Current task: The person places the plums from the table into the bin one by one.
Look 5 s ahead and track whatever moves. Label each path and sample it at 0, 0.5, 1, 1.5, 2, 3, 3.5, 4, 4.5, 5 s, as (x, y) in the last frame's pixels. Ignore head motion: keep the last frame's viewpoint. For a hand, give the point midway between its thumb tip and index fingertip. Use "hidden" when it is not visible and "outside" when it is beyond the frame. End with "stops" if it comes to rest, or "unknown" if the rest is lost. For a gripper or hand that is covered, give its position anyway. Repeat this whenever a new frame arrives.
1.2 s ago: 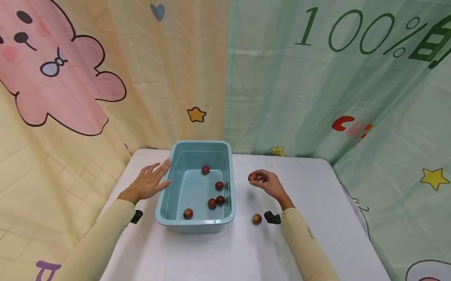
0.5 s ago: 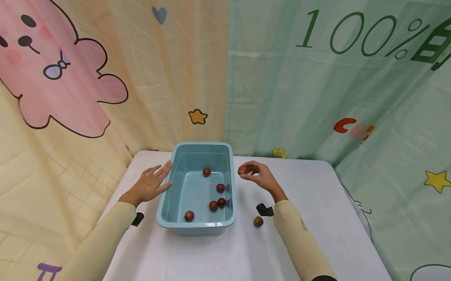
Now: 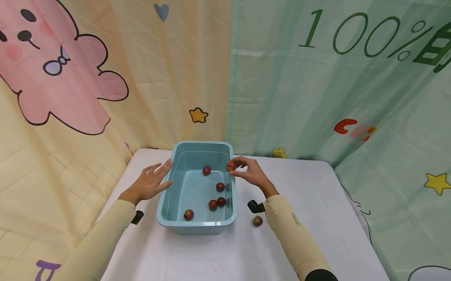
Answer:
red plum: (231, 166) (221, 164) (191, 180) stops
right hand: (228, 168) (217, 165) (219, 164) (228, 167) (239, 174) (250, 194) (251, 207) (253, 218) stops

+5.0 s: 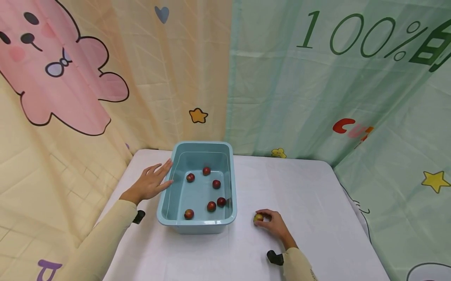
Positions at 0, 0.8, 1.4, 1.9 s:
yellow-red plum: (259, 218) (252, 203) (243, 178) (228, 169)
right hand: (254, 219) (248, 202) (238, 176) (222, 170)

